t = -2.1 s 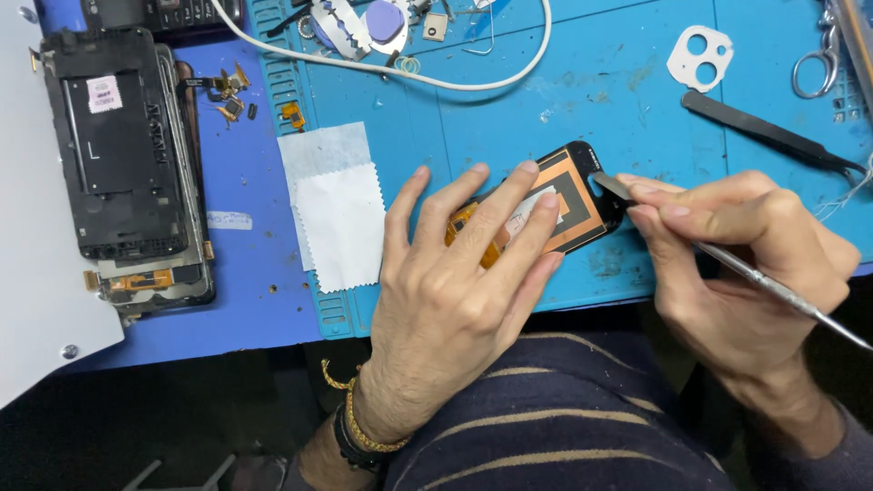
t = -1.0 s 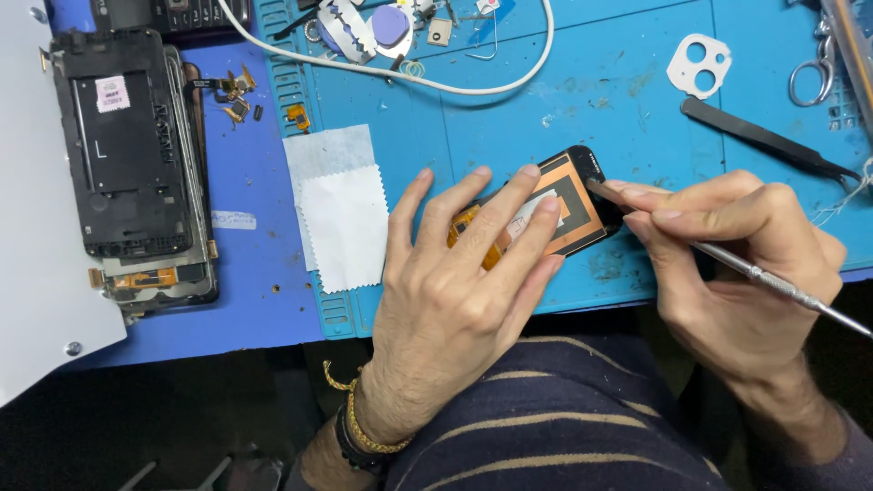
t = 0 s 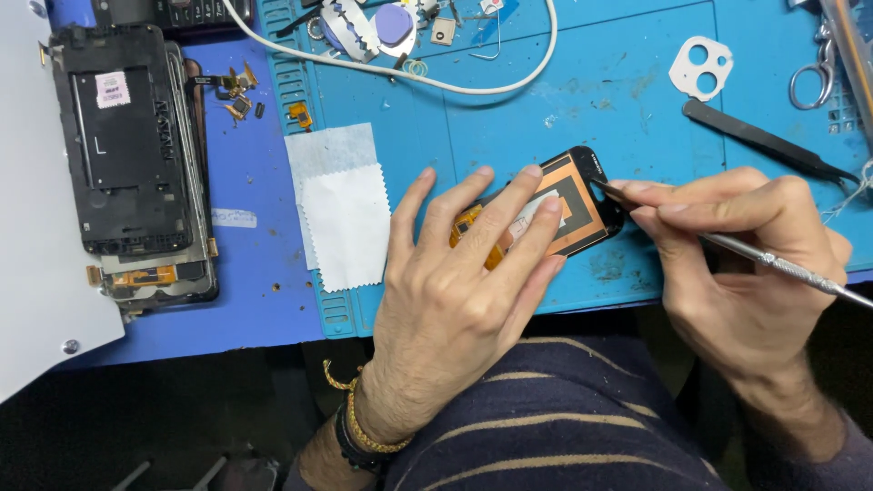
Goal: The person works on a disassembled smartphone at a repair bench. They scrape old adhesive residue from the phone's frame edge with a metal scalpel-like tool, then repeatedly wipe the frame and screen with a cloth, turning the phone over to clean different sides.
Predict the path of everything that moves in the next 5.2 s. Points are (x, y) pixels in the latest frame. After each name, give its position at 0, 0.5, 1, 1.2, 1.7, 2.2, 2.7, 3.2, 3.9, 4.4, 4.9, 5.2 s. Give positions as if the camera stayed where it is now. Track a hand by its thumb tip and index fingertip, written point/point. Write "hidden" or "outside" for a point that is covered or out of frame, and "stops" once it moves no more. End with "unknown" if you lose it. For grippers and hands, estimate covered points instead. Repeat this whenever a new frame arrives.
metal scalpel-like scraper: (761, 256) (768, 249) (782, 247) (803, 255) (799, 241) (800, 248) (798, 250) (793, 252) (819, 206) (812, 212) (804, 225) (798, 226)
right hand: (645, 199)/(690, 207) (642, 191)/(694, 199) (659, 203)/(716, 209) (675, 194)/(741, 211) (667, 199)/(726, 205) (667, 196)/(722, 209) (664, 191)/(719, 208) (654, 193)/(707, 211) (684, 184)/(747, 175) (675, 188)/(746, 183) (670, 190)/(743, 188) (663, 190)/(737, 189)

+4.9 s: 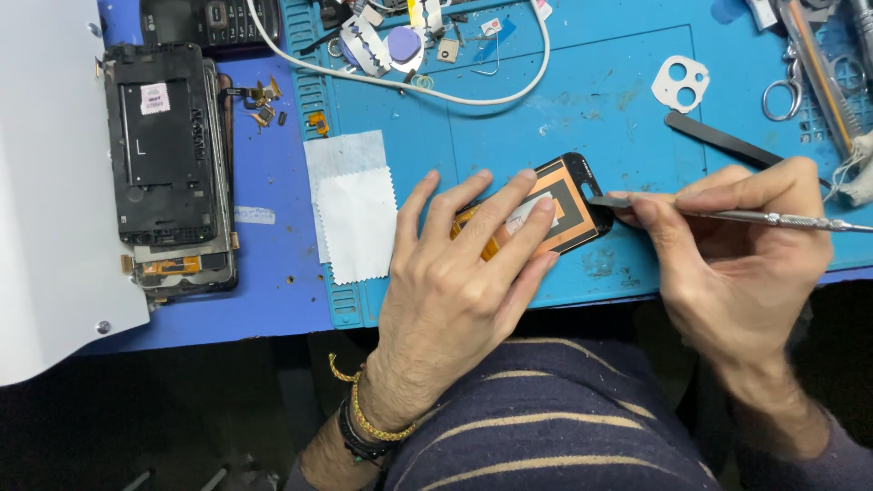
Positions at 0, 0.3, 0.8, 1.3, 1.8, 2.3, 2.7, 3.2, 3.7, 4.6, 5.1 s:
phone screen panel with copper backing: (527, 217) (526, 216) (528, 215) (530, 214) (527, 211) (525, 208) (525, 207) (528, 207) (529, 207) (516, 195) (517, 194)
metal scalpel-like scraper: (762, 218) (758, 220) (759, 228) (774, 241) (797, 244) (815, 240) (815, 240) (814, 244) (804, 247) outside (762, 289)
grey cleaning cloth: (861, 169) (861, 169) (861, 169) (861, 169) (861, 169) (861, 169) (861, 169) (861, 169) (861, 169) (861, 169) outside
left hand: (546, 262)/(547, 203) (548, 262)/(547, 205) (548, 261)/(548, 204) (551, 263)/(551, 205) (553, 265)/(558, 207) (556, 262)/(561, 205) (555, 262)/(560, 205) (555, 262)/(559, 205) (555, 261)/(559, 203) (547, 259)/(551, 200) (533, 277)/(523, 217)
right hand: (647, 194)/(708, 188) (641, 194)/(702, 189) (640, 194)/(702, 194) (641, 194)/(700, 196) (642, 193)/(702, 194) (647, 186)/(703, 196) (645, 195)/(694, 194) (650, 187)/(703, 195) (646, 190)/(705, 194) (770, 207)/(802, 155) outside

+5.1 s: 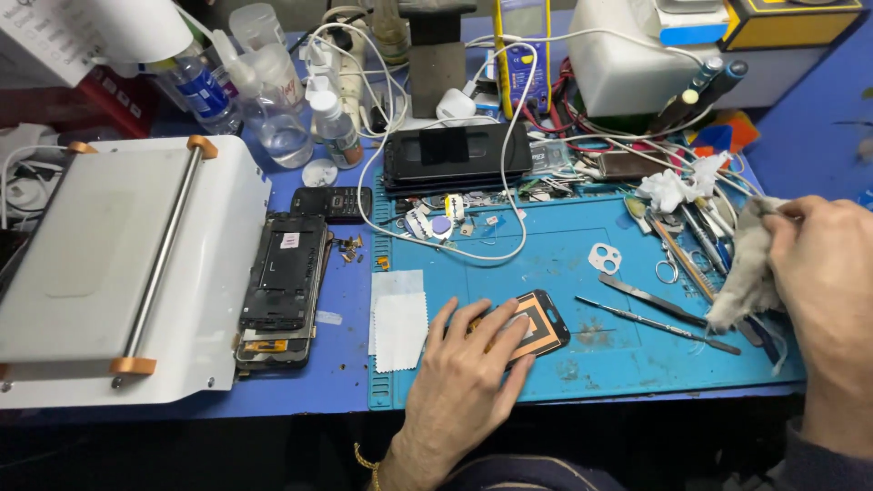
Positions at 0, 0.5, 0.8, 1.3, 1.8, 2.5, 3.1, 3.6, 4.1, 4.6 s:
phone screen panel with copper backing: (513, 330) (495, 333) (495, 333) (495, 333) (495, 333) (495, 333) (495, 333) (495, 333) (495, 333) hidden
grey cleaning cloth: (753, 266) (645, 341) (512, 434) (346, 410) (198, 386) (119, 385) (235, 448) (270, 442) (454, 456) (561, 384)
clear spray bottle: (277, 116) (277, 116) (277, 116) (277, 116) (307, 188) (385, 373) (239, 115) (206, 120) (253, 134) (253, 134)
left hand: (528, 364)/(521, 320) (525, 394)/(502, 295) (502, 449)/(514, 410) (374, 430)/(398, 391) (203, 400)/(263, 373) (58, 427)/(216, 331) (232, 427)/(300, 392) (183, 393)/(335, 376) (446, 385)/(468, 412) (528, 329)/(537, 355)

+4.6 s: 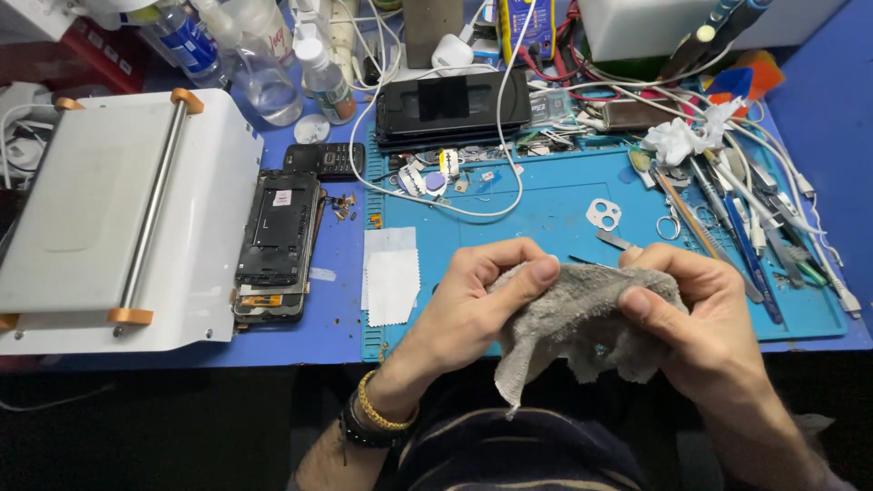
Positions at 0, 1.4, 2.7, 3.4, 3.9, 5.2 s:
grey cleaning cloth: (584, 325) (620, 285) (574, 282) (572, 264) (568, 261) (560, 248)
left hand: (551, 269)/(558, 297) (572, 357)/(550, 282) (535, 316)/(543, 290) stops
right hand: (626, 307)/(626, 309) (617, 300)/(593, 269) (591, 306)/(553, 267) (598, 296)/(550, 260) (596, 293)/(550, 262) (580, 282)/(543, 247)

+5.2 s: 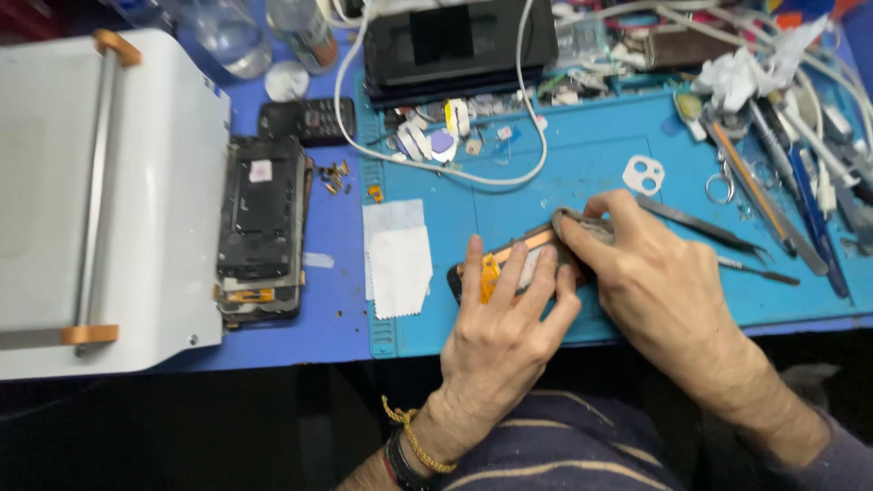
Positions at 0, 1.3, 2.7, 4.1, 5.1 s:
phone screen panel with copper backing: (516, 265) (513, 271) (509, 270) (511, 269) (526, 286)
metal scalpel-like scraper: (723, 261) (723, 261) (723, 261) (723, 261) (651, 245)
grey cleaning cloth: (584, 226) (591, 247) (583, 240) (579, 230) (679, 238)
right hand: (608, 264)/(564, 226) (601, 270)/(569, 233) (598, 265)/(558, 229) (591, 266)/(562, 230) (651, 259)/(661, 213)

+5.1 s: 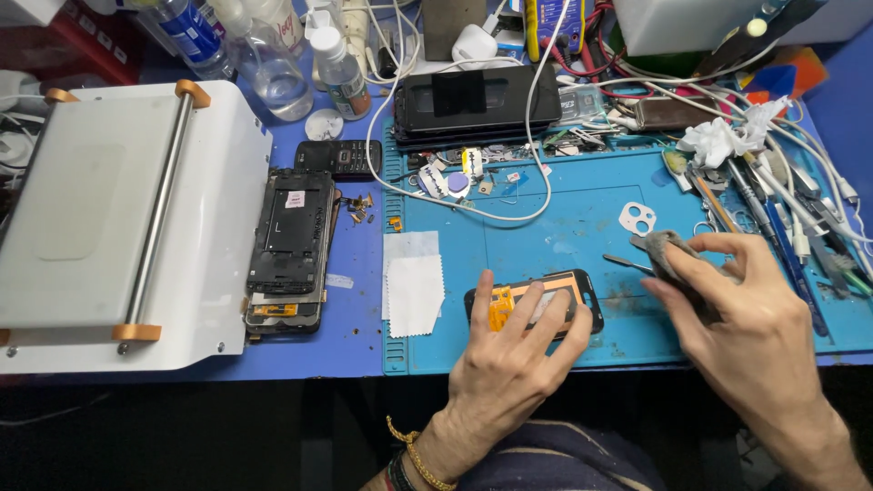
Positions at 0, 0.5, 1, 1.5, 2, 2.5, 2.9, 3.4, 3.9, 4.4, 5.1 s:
phone screen panel with copper backing: (533, 307) (534, 325) (532, 326) (534, 329) (533, 330) (533, 326) (533, 326) (533, 331) (545, 336) (558, 349) (562, 276)
metal scalpel-like scraper: (649, 271) (669, 259) (718, 285) stops
grey cleaning cloth: (675, 266) (710, 252) (665, 313) (630, 306) (698, 299) (619, 301) (601, 299) (637, 308) (636, 296) (656, 326) (651, 325)
left hand: (566, 340)/(581, 307) (573, 348)/(588, 334) (568, 347)/(576, 331) (572, 345)/(572, 344) (569, 348)/(574, 341) (571, 346)/(575, 337) (571, 348)/(573, 341) (574, 365)/(582, 334) (599, 396)/(598, 344) (590, 400)/(611, 394) (571, 280)/(571, 263)
right hand: (649, 285)/(658, 243) (677, 271)/(689, 240) (667, 333)/(625, 302) (636, 325)/(598, 303) (691, 329)/(648, 302) (628, 321)/(583, 298) (634, 327)/(583, 299) (658, 333)/(606, 303) (626, 325)/(620, 287) (640, 335)/(631, 315) (627, 308)/(619, 297)

